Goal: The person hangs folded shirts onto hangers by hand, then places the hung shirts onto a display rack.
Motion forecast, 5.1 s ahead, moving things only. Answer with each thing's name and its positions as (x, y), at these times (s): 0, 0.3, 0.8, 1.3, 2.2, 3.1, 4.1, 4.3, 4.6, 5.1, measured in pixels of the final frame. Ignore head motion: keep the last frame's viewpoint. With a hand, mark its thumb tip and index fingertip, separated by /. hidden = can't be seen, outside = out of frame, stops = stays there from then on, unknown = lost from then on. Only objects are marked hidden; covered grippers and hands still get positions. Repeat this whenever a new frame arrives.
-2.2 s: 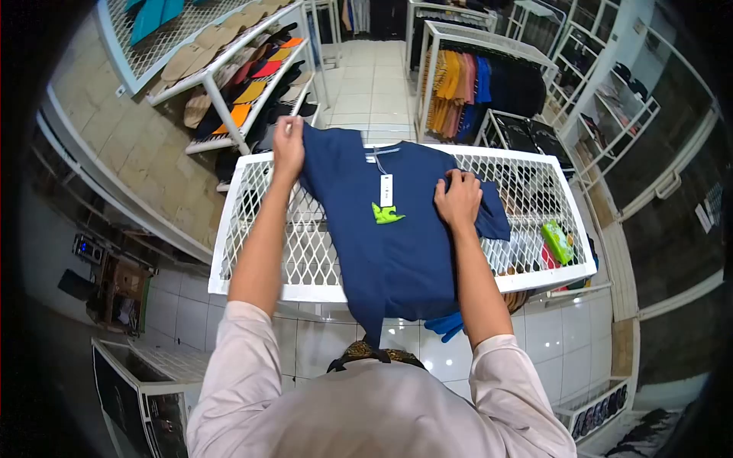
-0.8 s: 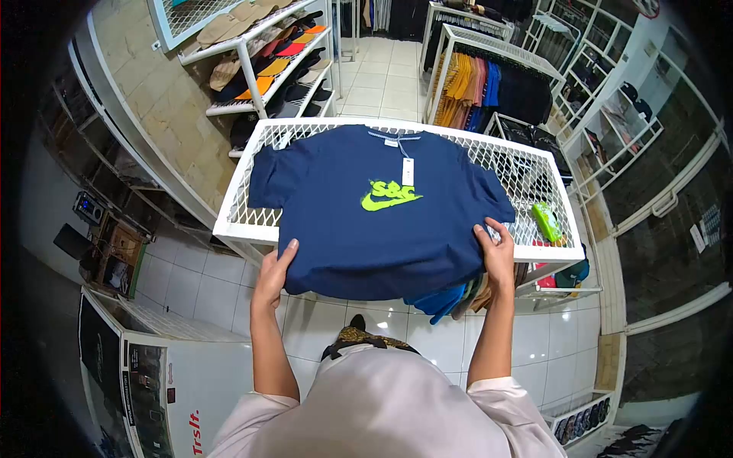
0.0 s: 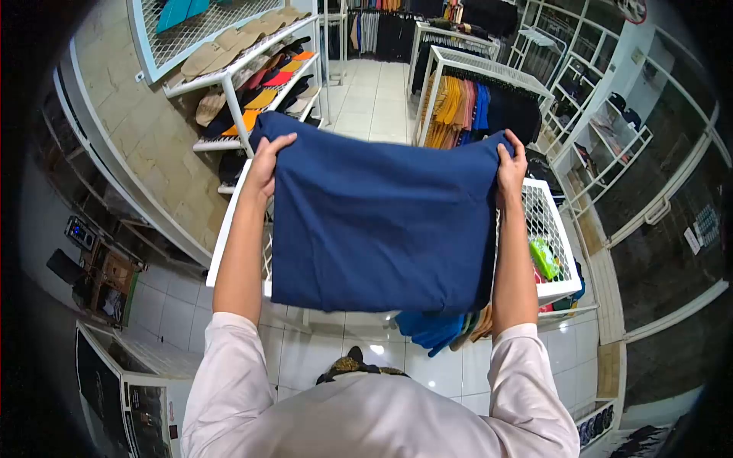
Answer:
navy T-shirt with green logo: (384, 218) (370, 191) (365, 188) (388, 233) hidden hidden hidden hidden hidden hidden
white hanger with red label: hidden hidden hidden hidden hidden hidden outside outside outside (285, 448)
left hand: (293, 134)/(289, 130) (312, 171)/(300, 170) (310, 183)/(301, 185) (280, 250)/(282, 267) (291, 352)/(290, 350) outside unknown
right hand: (498, 144)/(504, 130) (461, 169)/(479, 169) (451, 185)/(470, 177) (477, 261)/(488, 241) (450, 359)/(471, 330) outside outside outside outside (315, 444)/(294, 440)

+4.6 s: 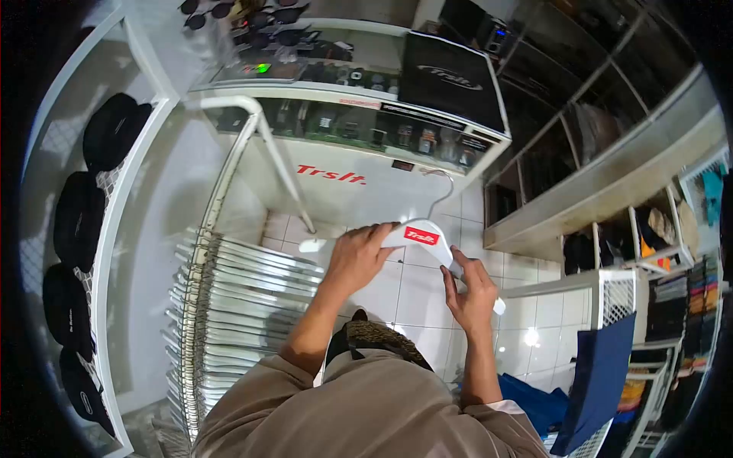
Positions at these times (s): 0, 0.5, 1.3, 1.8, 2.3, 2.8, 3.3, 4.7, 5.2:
navy T-shirt with green logo: (598, 380) (598, 380) (598, 380) (632, 394) (637, 392) (644, 401) (649, 400) (645, 409) (650, 408)
white hanger with red label: (420, 236) (543, 370) (563, 440) (559, 411) (582, 414) (567, 449) (561, 457) hidden hidden
left hand: (394, 246)/(391, 225) (520, 372)/(526, 353) (572, 368)/(585, 365) (597, 364)/(601, 363) (605, 362)/(607, 362) (600, 359)/(602, 358) (612, 352)/(613, 352) (602, 363)/(606, 359) (610, 372)/(616, 364)
right hand: (445, 270)/(454, 251) (535, 388)/(557, 378) (549, 451)/(562, 453) (547, 426)/(563, 425) (576, 420)/(582, 425) (583, 420)/(594, 418) (582, 431)/(592, 429) outside (583, 443)/(582, 446)

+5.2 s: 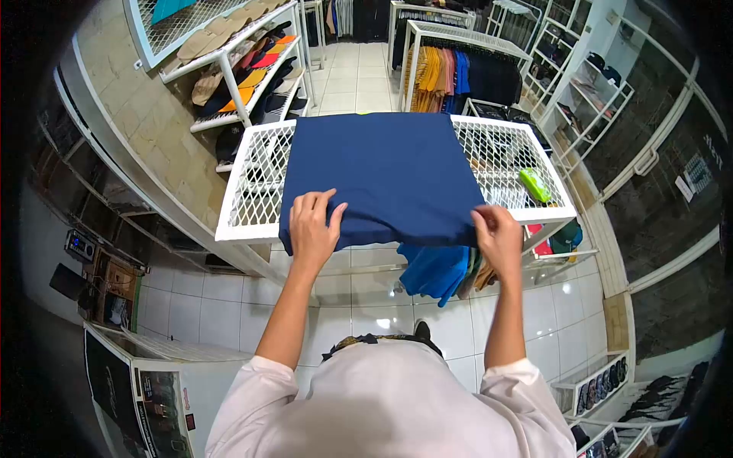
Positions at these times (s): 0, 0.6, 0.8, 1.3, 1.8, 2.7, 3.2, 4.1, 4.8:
navy T-shirt with green logo: (380, 177) (378, 177) (377, 176) (376, 176) (378, 174) (376, 172) (377, 199) (378, 185) (373, 188)
left hand: (343, 205)/(333, 193) (350, 211)/(330, 198) (348, 207)/(329, 194) (341, 191)/(329, 181) (338, 179)/(327, 176) (315, 235)/(316, 222) (333, 247)/(324, 250) (339, 186)/(326, 183) (328, 234)/(327, 220)
right hand: (473, 217)/(479, 212) (435, 206)/(451, 193) (441, 205)/(456, 188) (470, 190)/(475, 181) (431, 175)/(441, 173) (446, 225)/(442, 214) (442, 229)/(450, 236) (430, 176)/(435, 173) (474, 207)/(476, 206)

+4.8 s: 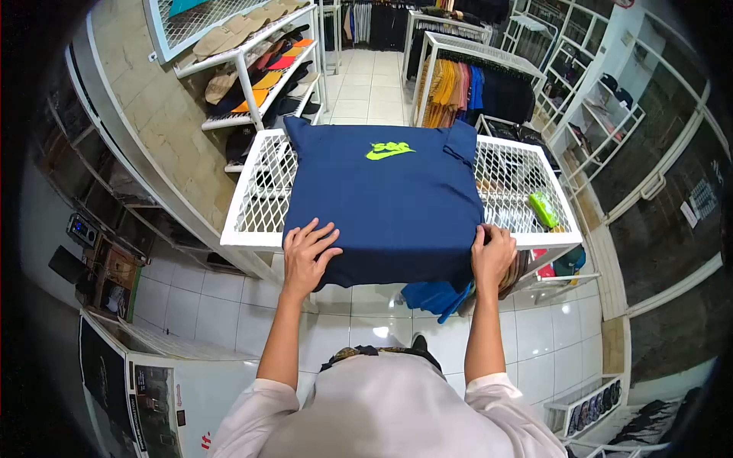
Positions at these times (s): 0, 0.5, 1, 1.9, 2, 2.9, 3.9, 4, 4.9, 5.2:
navy T-shirt with green logo: (384, 204) (383, 211) (382, 204) (381, 206) (381, 206) (378, 210) (369, 197) (367, 196) (374, 236) (349, 270)
white hanger with red label: hidden hidden hidden hidden hidden hidden (388, 136) (389, 131) (379, 117) (341, 151)
left hand: (336, 248)/(336, 233) (344, 238)/(339, 230) (350, 207)/(345, 187) (353, 209)/(345, 188) (352, 219)/(345, 201) (339, 205)/(333, 198) (339, 208)/(336, 198) (339, 208)/(336, 198) (348, 147)/(338, 107) (302, 198)/(294, 169)
right hand: (483, 229)/(484, 228) (478, 242)/(487, 234) (470, 224)/(473, 221) (463, 211)/(466, 197) (464, 211)/(469, 196) (434, 207)/(442, 205) (386, 143)/(394, 146) (389, 129)/(396, 131) (395, 37)/(396, 39) (384, 192)/(391, 184)

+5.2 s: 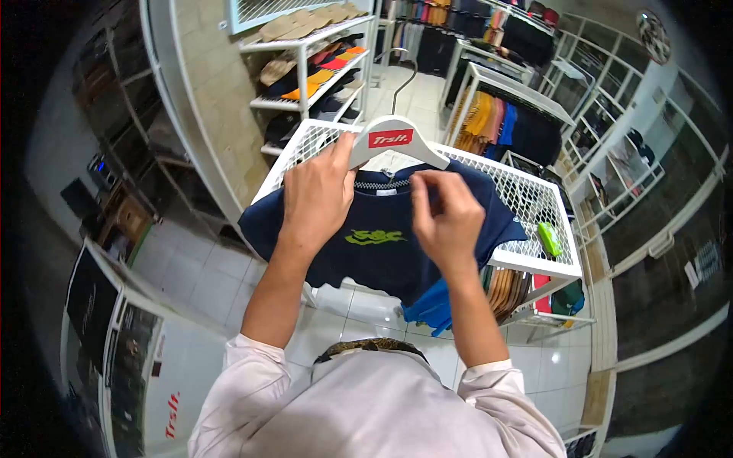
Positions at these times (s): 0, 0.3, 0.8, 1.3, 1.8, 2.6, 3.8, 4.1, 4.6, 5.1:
navy T-shirt with green logo: (376, 235) (357, 287) (358, 430) outside (345, 428) (463, 367) (453, 388) (472, 377) (456, 367) (434, 381)
white hanger with red label: (391, 137) (350, 200) (281, 394) (261, 444) (307, 397) (446, 317) (408, 375) (442, 341) (437, 316) (426, 322)
green clothes brush: (547, 239) (547, 239) (547, 239) (547, 239) (547, 239) (547, 239) (515, 273) (512, 296) (533, 313) (526, 342)
left hand: (350, 168)/(350, 143) (323, 246)/(312, 222) (303, 414)/(289, 424) outside (321, 413)/(281, 414) (481, 328)/(454, 320) (425, 362)/(402, 370) (461, 333)/(441, 336) (457, 315)/(440, 312) (444, 326)/(428, 316)
right hand: (419, 175)/(425, 170) (361, 238)/(367, 227) (331, 405)/(315, 382) (321, 409)/(305, 390) (355, 367)/(343, 370) (496, 299)/(498, 283) (507, 285)/(528, 260) (503, 308)/(534, 284) (523, 316)/(551, 306) (516, 343)/(545, 340)

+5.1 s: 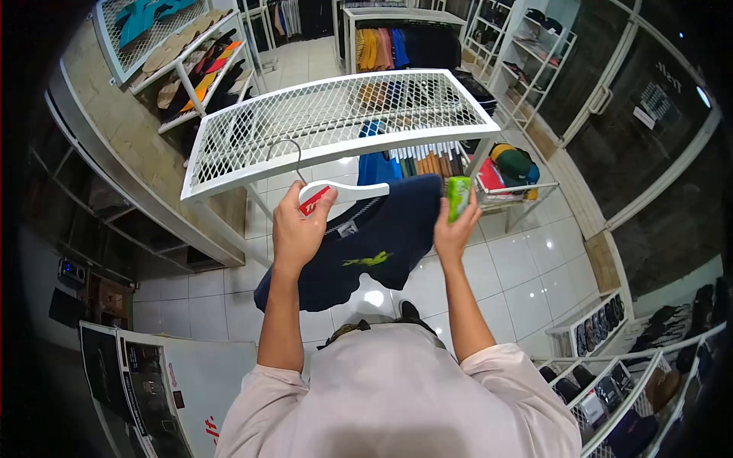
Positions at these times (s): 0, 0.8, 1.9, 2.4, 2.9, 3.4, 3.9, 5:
navy T-shirt with green logo: (357, 252) (334, 263) (298, 236) (297, 237) (307, 252) (283, 265) (304, 288) (245, 292)
white hanger with red label: (317, 196) (321, 224) (317, 252) (310, 250) (294, 249) (258, 221) (240, 231) (194, 271)
green clothes brush: (457, 198) (408, 200) (431, 174) (415, 177) (379, 194) (361, 208) (302, 257) (272, 223)
left hand: (331, 191)/(319, 192) (339, 229)/(336, 215) (309, 251)/(326, 233) (301, 252)/(318, 231) (286, 257)/(304, 226) (281, 238)/(267, 221) (272, 225)/(258, 222) (188, 280)/(210, 296)
right hand: (444, 200)/(474, 187) (397, 212)/(423, 180) (423, 181)/(433, 157) (409, 185)/(418, 159) (374, 205)/(391, 168) (355, 231)/(350, 202) (297, 288)/(292, 252) (261, 241)/(266, 199)

